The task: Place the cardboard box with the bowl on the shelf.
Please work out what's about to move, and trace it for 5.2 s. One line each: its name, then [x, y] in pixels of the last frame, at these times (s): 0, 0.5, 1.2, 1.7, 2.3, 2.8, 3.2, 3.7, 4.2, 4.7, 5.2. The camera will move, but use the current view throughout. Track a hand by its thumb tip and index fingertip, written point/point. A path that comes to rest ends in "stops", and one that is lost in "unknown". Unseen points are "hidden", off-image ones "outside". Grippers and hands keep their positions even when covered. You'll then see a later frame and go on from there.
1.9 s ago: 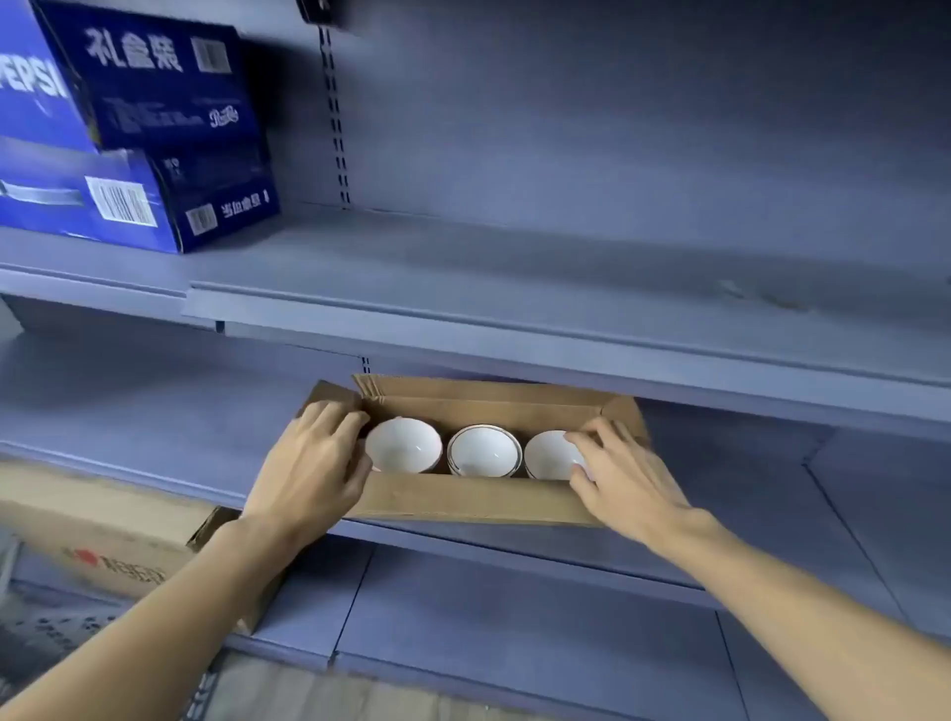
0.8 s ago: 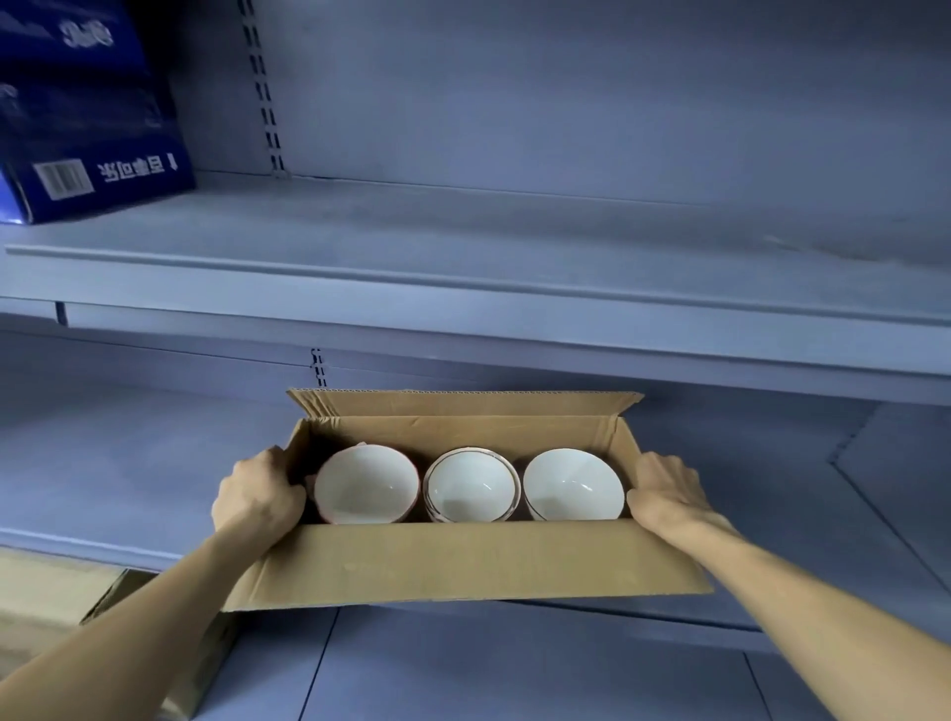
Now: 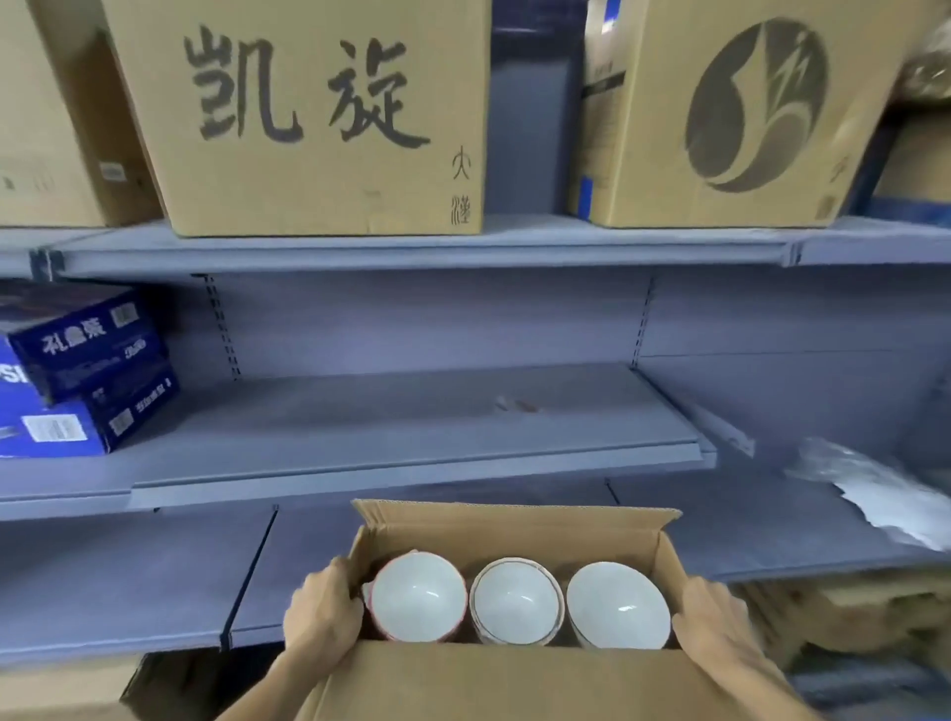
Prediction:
open cardboard box of bowls: [516, 614] [763, 584] outside outside [845, 450] [767, 491] [754, 507] stops
left hand: [339, 591]/[349, 578] [536, 485]/[544, 474] [874, 451]/[858, 440] [853, 397]/[842, 395] [727, 426]/[717, 418] [680, 475]/[667, 468] [672, 499]/[661, 491] [669, 503]/[658, 495] stops
right hand: [686, 613]/[684, 607] outside outside outside outside [867, 483]/[862, 485] [840, 497]/[839, 499] [835, 502]/[830, 499] [828, 493]/[828, 497] stops

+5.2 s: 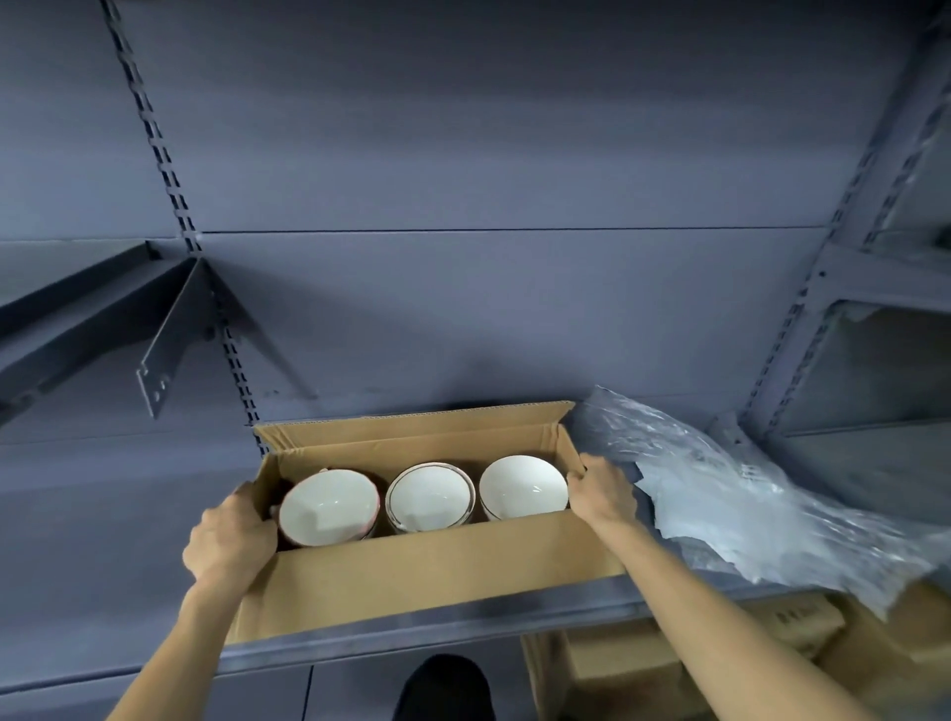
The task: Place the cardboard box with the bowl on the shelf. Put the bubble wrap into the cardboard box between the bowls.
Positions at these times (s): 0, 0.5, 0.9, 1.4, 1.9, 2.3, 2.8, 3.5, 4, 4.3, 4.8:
open cardboard box of bowls: [429, 517] [462, 521] [472, 514] stops
clear printed plastic wrap: [698, 458] [698, 458] [698, 458] [698, 458] [747, 466] [664, 400] [460, 435] [467, 462] [460, 475] [461, 472] hidden
left hand: [268, 508]/[256, 501] [303, 513]/[290, 504] [306, 499]/[293, 485] [659, 434]/[663, 409] [714, 445]/[749, 410] [628, 423]/[655, 353] [408, 446]/[395, 442] [379, 476]/[400, 455] [397, 459]/[386, 478] [411, 452]/[401, 466] [446, 465]/[450, 451]
right hand: [580, 476]/[581, 484] [616, 478]/[609, 480] [636, 455]/[641, 483] [819, 493]/[816, 481] [799, 506]/[808, 517] [715, 423]/[702, 433] [524, 422]/[499, 409] [547, 456]/[532, 451] [513, 459]/[521, 476] [518, 450]/[521, 456] [481, 471]/[463, 455]

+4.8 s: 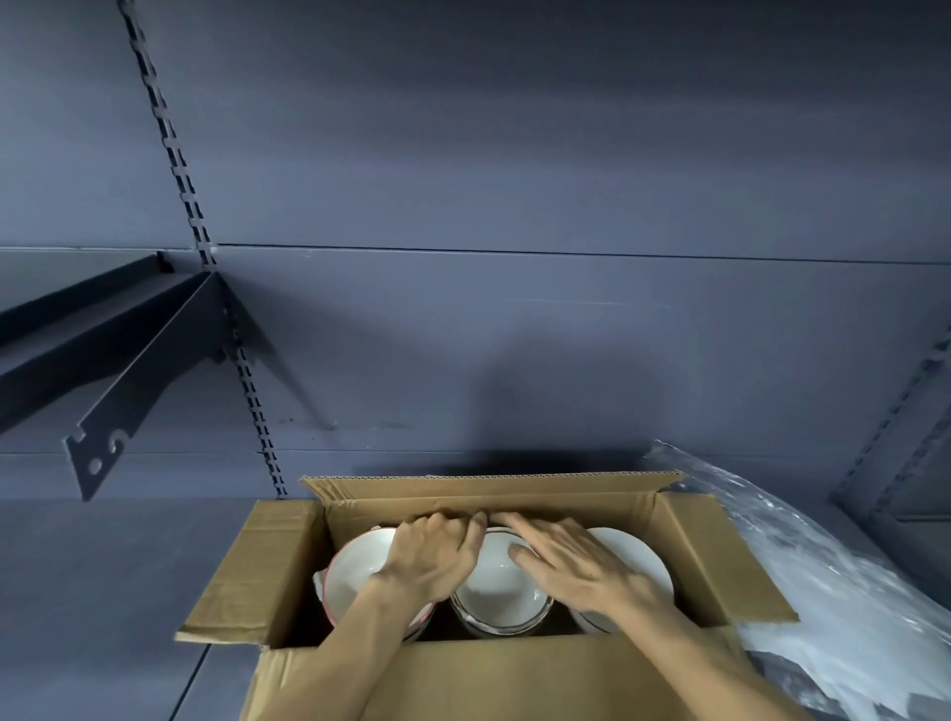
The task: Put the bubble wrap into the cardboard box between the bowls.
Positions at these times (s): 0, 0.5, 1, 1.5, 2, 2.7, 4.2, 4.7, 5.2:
clear plastic bubble wrap: [814, 547] [814, 547] [814, 547] [845, 584] [745, 434] [488, 599] [455, 620] [470, 631] [483, 629]
left hand: [472, 526]/[478, 505] [519, 520]/[513, 529] [740, 504]/[798, 461] [769, 524]/[797, 502] [699, 391]/[705, 376] [406, 592]/[402, 613] [371, 616]/[378, 616] [438, 628]/[384, 653] [399, 627]/[360, 642]
right hand: [514, 540]/[493, 514] [601, 512]/[592, 515] [925, 611]/outside outside [877, 476]/[867, 470] [568, 598]/[568, 622] [575, 592]/[631, 632] [522, 590]/[540, 625] [586, 592]/[609, 657]

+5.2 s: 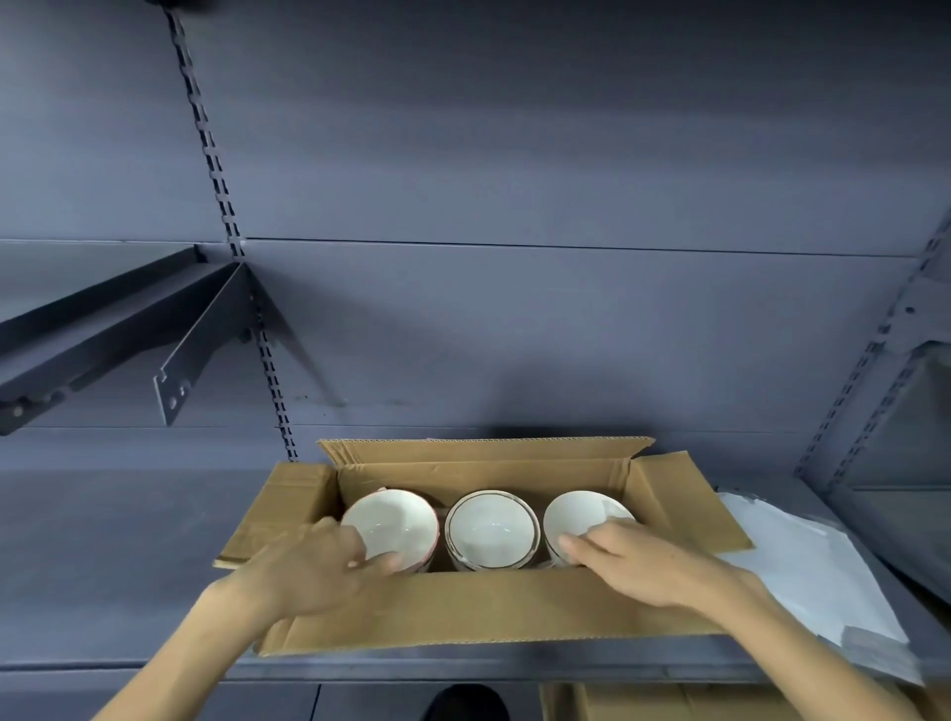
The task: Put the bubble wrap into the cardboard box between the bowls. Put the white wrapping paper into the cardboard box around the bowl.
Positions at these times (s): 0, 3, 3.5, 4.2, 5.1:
left hand: [404, 555]/[370, 574] [628, 586]/[580, 603] [365, 532]/[338, 557] [327, 574]/[318, 570] [690, 492]/[705, 491]
right hand: [560, 527]/[580, 585] [563, 526]/[600, 561] [413, 563]/[439, 578] [389, 570]/[416, 603] [815, 525]/[818, 546]

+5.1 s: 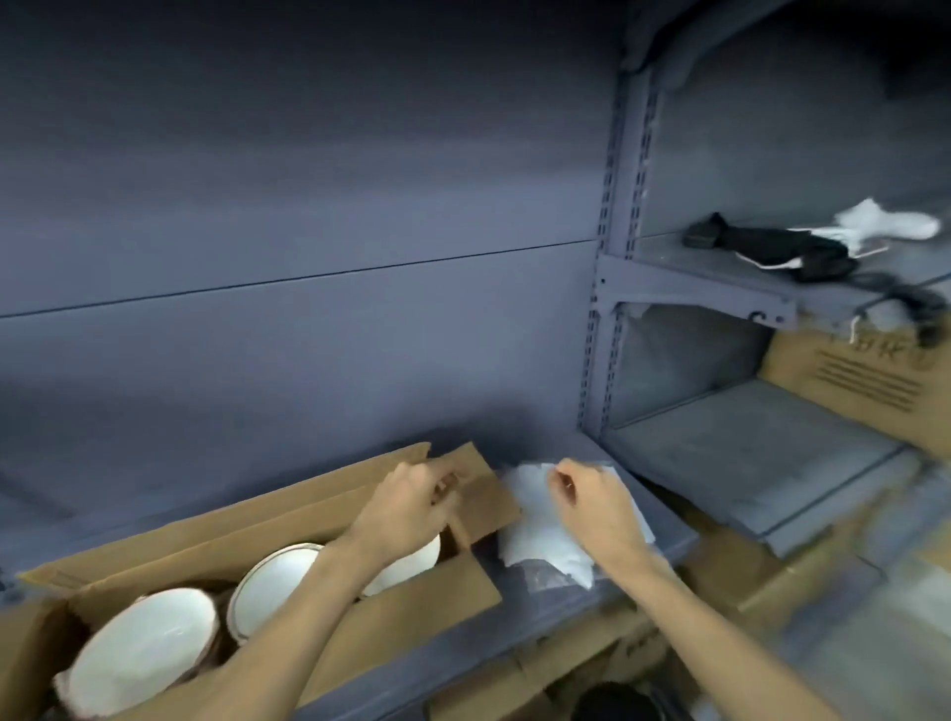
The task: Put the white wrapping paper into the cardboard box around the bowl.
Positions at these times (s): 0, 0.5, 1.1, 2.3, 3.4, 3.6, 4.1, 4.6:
white wrapping paper sheet: [544, 528] [552, 518] [506, 399] [429, 479] [424, 503] [425, 505] [416, 498] [426, 502]
left hand: [453, 485]/[469, 478] [492, 509]/[505, 501] [426, 478]/[445, 475] [426, 477]/[458, 495] [392, 468]/[415, 471] [392, 466]/[418, 476] [397, 469]/[424, 477] [402, 465]/[430, 475]
right hand: [558, 477]/[561, 495] [591, 536]/[579, 524] [536, 435]/[546, 447] [460, 482]/[467, 492] [455, 504]/[459, 514] [453, 495]/[453, 505] [443, 496]/[445, 504] [450, 494]/[462, 507]

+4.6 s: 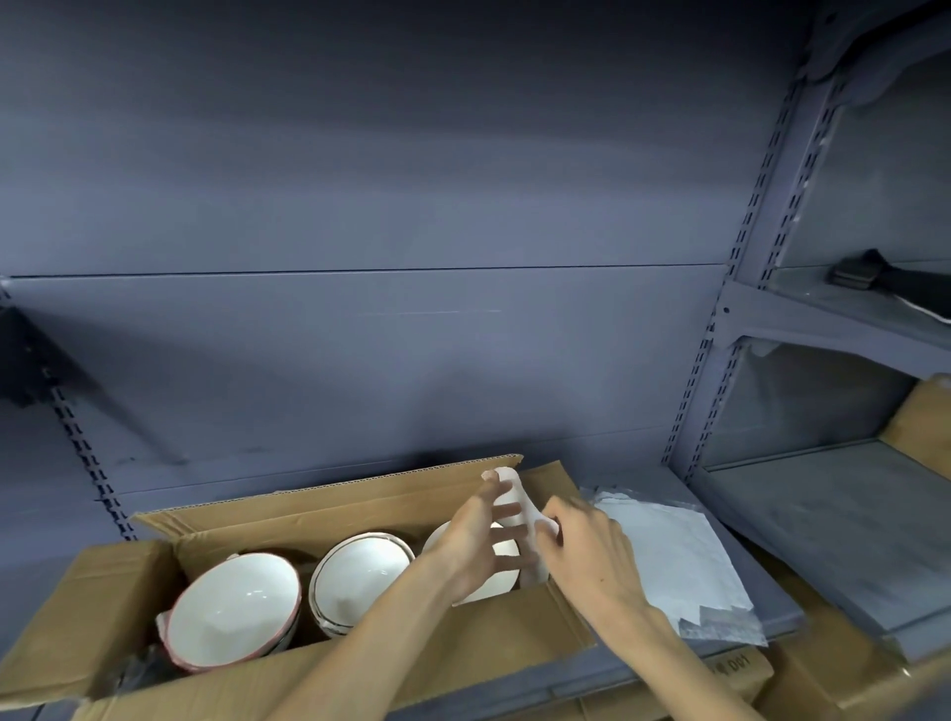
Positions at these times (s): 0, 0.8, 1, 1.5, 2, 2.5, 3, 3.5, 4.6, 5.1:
white wrapping paper sheet: [673, 557] [673, 557] [690, 552] [654, 483] [415, 469] [140, 583] [105, 610] [107, 619] [101, 618] [92, 620]
white wrapping paper sheet: hidden hidden hidden [668, 574] [668, 574] [633, 567] [611, 480] [154, 541] [160, 546] [145, 541]
left hand: [495, 474]/[520, 490] [612, 498]/[617, 485] [603, 497]/[608, 474] [557, 481]/[588, 421] [371, 442]/[353, 450] [92, 568]/[78, 572] [73, 596]/[74, 586] [80, 603]/[98, 572] [101, 638]/[107, 604] [84, 659]/[86, 634]
right hand: [544, 515]/[557, 533] [635, 598]/[647, 559] [640, 583]/[639, 562] [623, 476]/[606, 473] [600, 608]/[605, 548] [592, 606]/[597, 546] [663, 474]/[656, 470] [388, 464]/[385, 464] [321, 526]/[302, 519] [291, 514]/[301, 519]

